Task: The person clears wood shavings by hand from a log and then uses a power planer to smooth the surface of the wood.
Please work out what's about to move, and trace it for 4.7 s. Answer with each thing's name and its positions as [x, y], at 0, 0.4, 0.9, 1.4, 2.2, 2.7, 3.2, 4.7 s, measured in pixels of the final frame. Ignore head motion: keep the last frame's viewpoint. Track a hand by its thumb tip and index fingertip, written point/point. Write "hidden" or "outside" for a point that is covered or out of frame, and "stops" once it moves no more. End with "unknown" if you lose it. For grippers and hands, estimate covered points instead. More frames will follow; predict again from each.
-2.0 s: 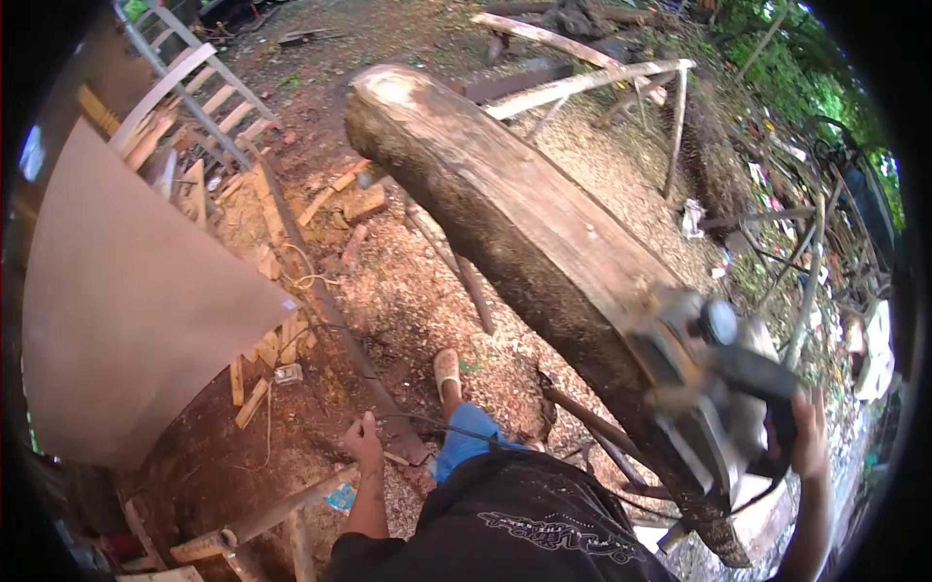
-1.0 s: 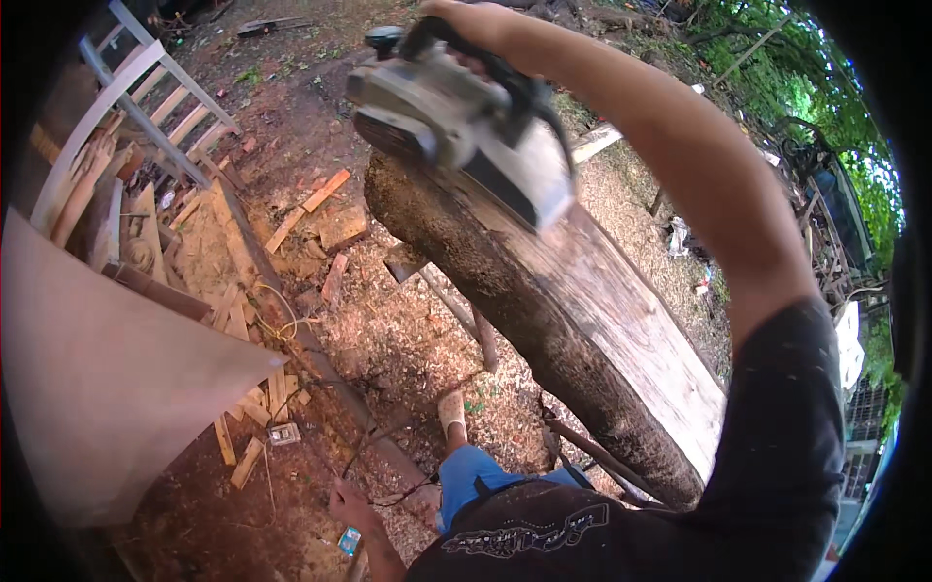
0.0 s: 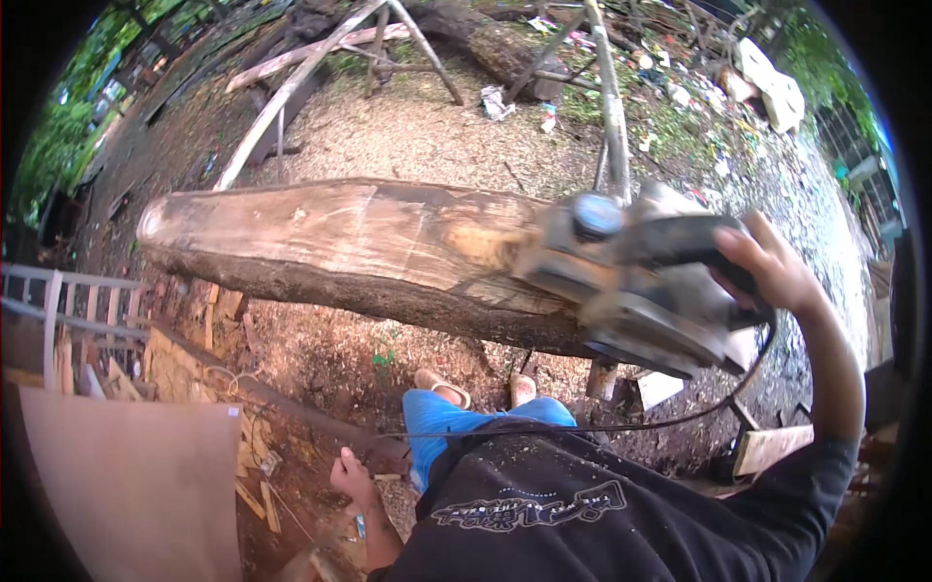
grey electric hand planer: [641, 288] [531, 244] [240, 196] [378, 231] [452, 216] [242, 198] [584, 286] [296, 234]
black power cord: [612, 428] [591, 398] [441, 344] [477, 326] [582, 391] [377, 318] [611, 398] [447, 365]
left hand: [340, 450]/[355, 469] [360, 452]/[371, 471] [346, 471]/[363, 482] [396, 511]/[416, 519] [391, 545]/[408, 551] [366, 540]/[385, 545] [419, 554]/[434, 560] [410, 534]/[423, 543]
right hand: [714, 237]/[722, 277] [603, 180]/[627, 206] [169, 151]/[199, 164] [296, 143]/[365, 164] [469, 118]/[525, 162] [165, 160]/[193, 171] [579, 175]/[625, 224] [216, 173]/[271, 184]

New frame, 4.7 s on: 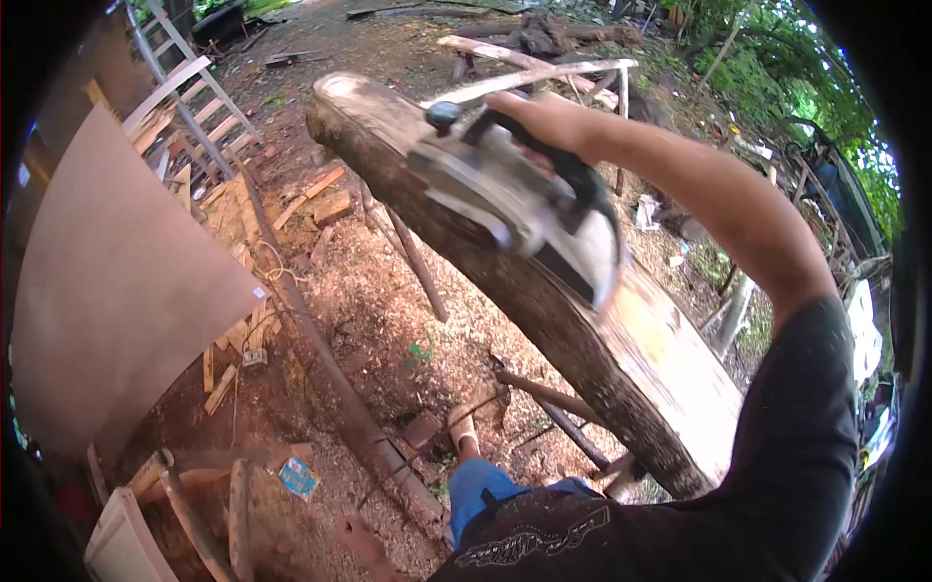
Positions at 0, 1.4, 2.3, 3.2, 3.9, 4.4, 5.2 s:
grey electric hand planer: [513, 201] [593, 194] [627, 267] [373, 94] [595, 254] [364, 88] [478, 152]
black power cord: [495, 396] [633, 445] [565, 454] [417, 249] [508, 391] [445, 269] [463, 311]
left hand: [352, 511]/[357, 526] [559, 505]/[568, 508] [327, 438]/[329, 446] [277, 390]/[282, 402] [352, 347]/[352, 358] [293, 310]/[293, 319] [288, 327]/[289, 342]
right hand: [489, 101]/[522, 149] [606, 142]/[606, 164] [691, 206]/[695, 261] [349, 38]/[363, 53] [676, 205]/[678, 240] [377, 29]/[392, 50] [500, 88]/[517, 116]

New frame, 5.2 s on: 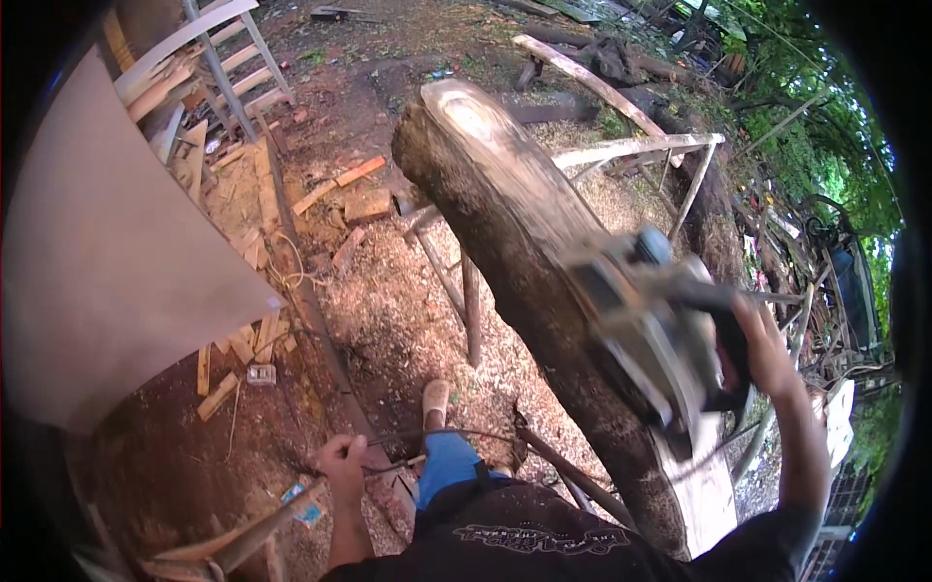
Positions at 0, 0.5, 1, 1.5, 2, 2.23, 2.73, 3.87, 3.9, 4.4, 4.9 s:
grey electric hand planer: [663, 342] [661, 356] [438, 104] [523, 172] [704, 419] [712, 446] [712, 457] [700, 382] [701, 380] [673, 336] [656, 312]
black power cord: [568, 466] [544, 473] [468, 330] [486, 376] [684, 528] [662, 533] [677, 533] [505, 389] [509, 389] [483, 432] [463, 400]
left hand: [351, 447]/[352, 462] [353, 427]/[351, 440] [298, 395]/[298, 413] [317, 417]/[318, 434] [526, 459]/[527, 425] [747, 439]/[743, 417] [775, 432]/[788, 407] [749, 372]/[743, 371] [748, 366]/[745, 364] [690, 268]/[697, 283] [668, 254]/[675, 254]
right hand: [725, 292]/[712, 313] [740, 358]/[731, 362] [435, 23]/[451, 58] [538, 75]/[545, 126] [751, 365]/[719, 389] [760, 360]/[718, 383] [802, 495]/[801, 451] [541, 511]/[539, 516] [542, 516]/[539, 521] [473, 537]/[456, 535] outside

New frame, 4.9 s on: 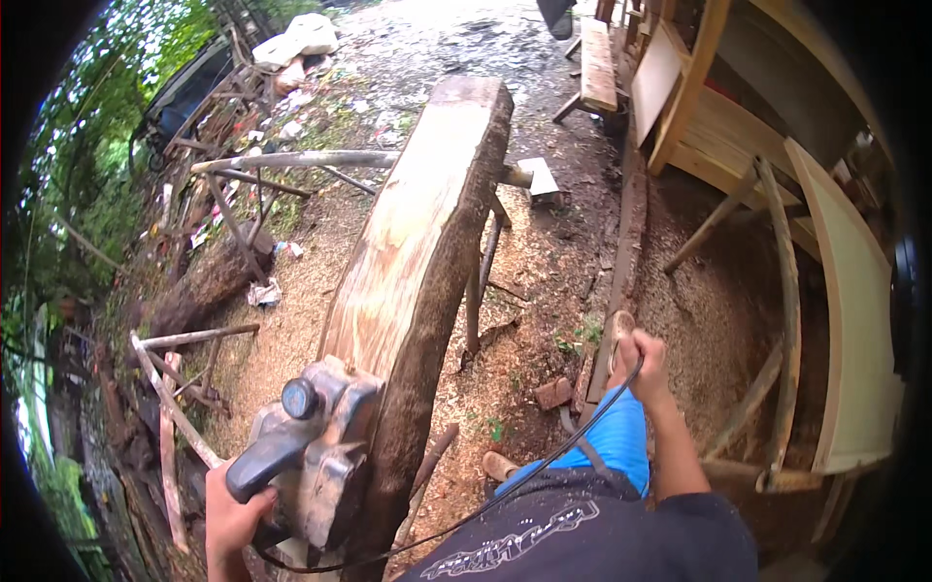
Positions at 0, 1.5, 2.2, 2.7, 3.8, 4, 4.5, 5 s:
grey electric hand planer: [313, 454] [400, 224] [460, 77] [400, 194] [457, 121] [415, 199] [428, 128] [459, 78]
black power cord: [481, 509] [513, 330] [551, 159] [464, 260] [546, 198] [493, 204] [502, 205] [553, 157]
left hand: [274, 486]/[267, 471] [362, 191]/[352, 229] [464, 27]/[452, 34] [380, 138]/[364, 170] [454, 58]/[443, 79] [390, 144]/[379, 172] [417, 73]/[404, 94] [459, 30]/[443, 34]
right hand: [622, 338]/[634, 357] [608, 281]/[609, 301] [655, 241]/[651, 256] [608, 307]/[604, 310] [637, 303]/[634, 320] [599, 315]/[596, 330] [593, 303]/[590, 316] [632, 286]/[627, 301]

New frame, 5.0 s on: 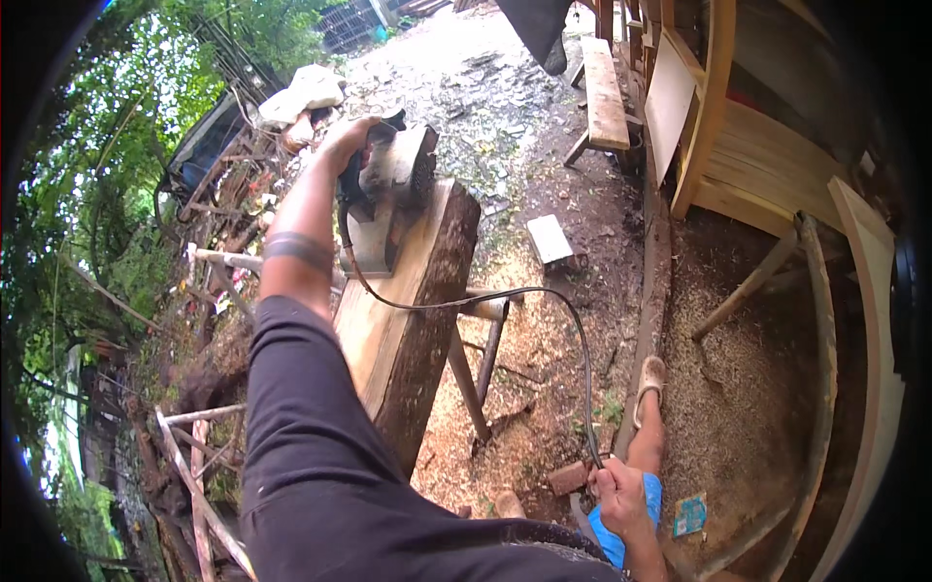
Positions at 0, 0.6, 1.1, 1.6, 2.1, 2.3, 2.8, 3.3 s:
grey electric hand planer: [387, 186] [311, 436] [394, 225] [412, 182] [328, 361] [294, 471] [279, 579] outside
black power cord: [510, 292] [401, 426] [521, 324] [531, 338] [463, 435] [440, 447] [386, 546] outside
left hand: [374, 119]/[359, 128] [266, 403]/[269, 433] [390, 134]/[382, 160] [399, 129]/[399, 133] [294, 317]/[287, 321] [266, 446]/[263, 445] outside/[246, 578] outside
right hand: [597, 471]/[591, 481] [527, 533]/[528, 534] [593, 483]/[587, 493] [655, 502]/[646, 512] [643, 497]/[645, 501] [592, 524]/[600, 526] [531, 567]/[540, 564] [618, 544]/[622, 539]

